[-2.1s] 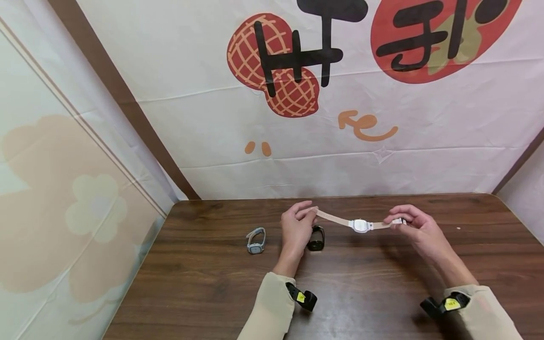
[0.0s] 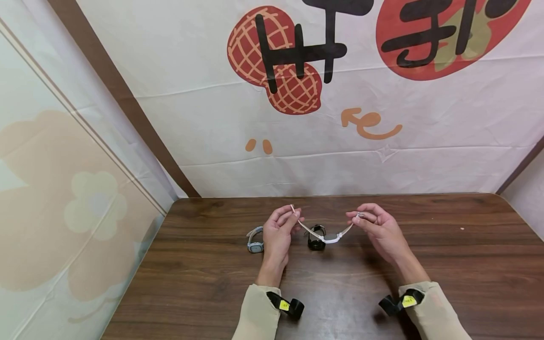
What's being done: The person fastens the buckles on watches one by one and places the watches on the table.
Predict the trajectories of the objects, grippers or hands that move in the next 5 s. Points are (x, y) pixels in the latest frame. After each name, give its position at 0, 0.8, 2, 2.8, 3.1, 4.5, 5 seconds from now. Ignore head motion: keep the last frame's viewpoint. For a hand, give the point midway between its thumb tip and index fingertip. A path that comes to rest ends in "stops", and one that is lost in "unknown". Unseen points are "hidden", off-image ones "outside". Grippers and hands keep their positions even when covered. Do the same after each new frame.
white wristwatch: (330, 240) (334, 242) (340, 244) (341, 240) (338, 241) (330, 246) (329, 247)
left hand: (286, 209) (290, 211) (297, 212) (299, 210) (299, 208) (314, 215) (314, 216)
right hand: (345, 215) (342, 214) (341, 211) (339, 214) (339, 212) (333, 212) (333, 213)

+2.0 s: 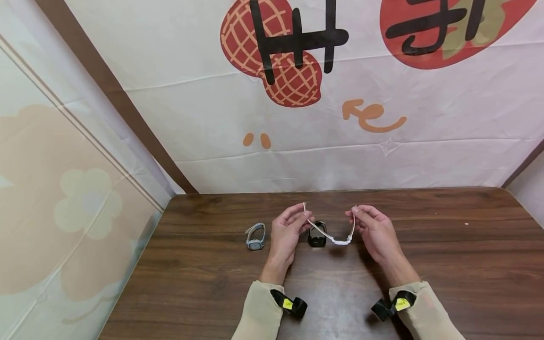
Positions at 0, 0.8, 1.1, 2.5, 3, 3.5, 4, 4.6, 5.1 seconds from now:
white wristwatch: (341, 242) (342, 238) (338, 239) (331, 244) (329, 245) stops
left hand: (297, 209) (298, 207) (298, 206) (314, 213) (314, 213) (318, 217) stops
right hand: (342, 208) (340, 211) (340, 209) (334, 209) (333, 210) (330, 212) (328, 213) (324, 218) (324, 218)

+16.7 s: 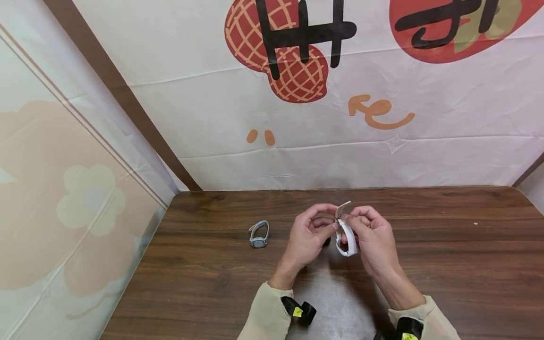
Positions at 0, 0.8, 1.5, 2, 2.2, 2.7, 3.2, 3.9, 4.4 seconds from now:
white wristwatch: (346, 246) (341, 240) (342, 235) (343, 235) (343, 235) (345, 236) (346, 236) (342, 235) (342, 237)

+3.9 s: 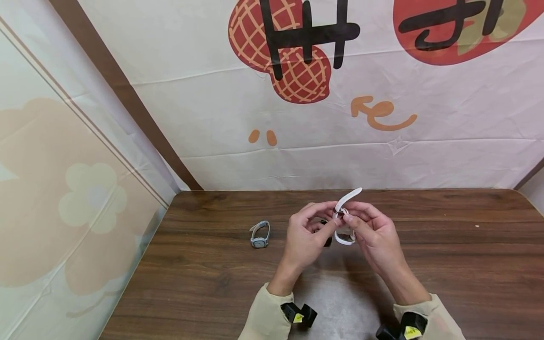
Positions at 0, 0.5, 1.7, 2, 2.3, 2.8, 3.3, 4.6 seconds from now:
left hand: (329, 212) (329, 214) (321, 211) (318, 212) (320, 212) (325, 209) (330, 212) (335, 233)
right hand: (334, 212) (332, 216) (326, 222) (325, 224) (326, 223) (329, 221) (330, 221) (336, 234)

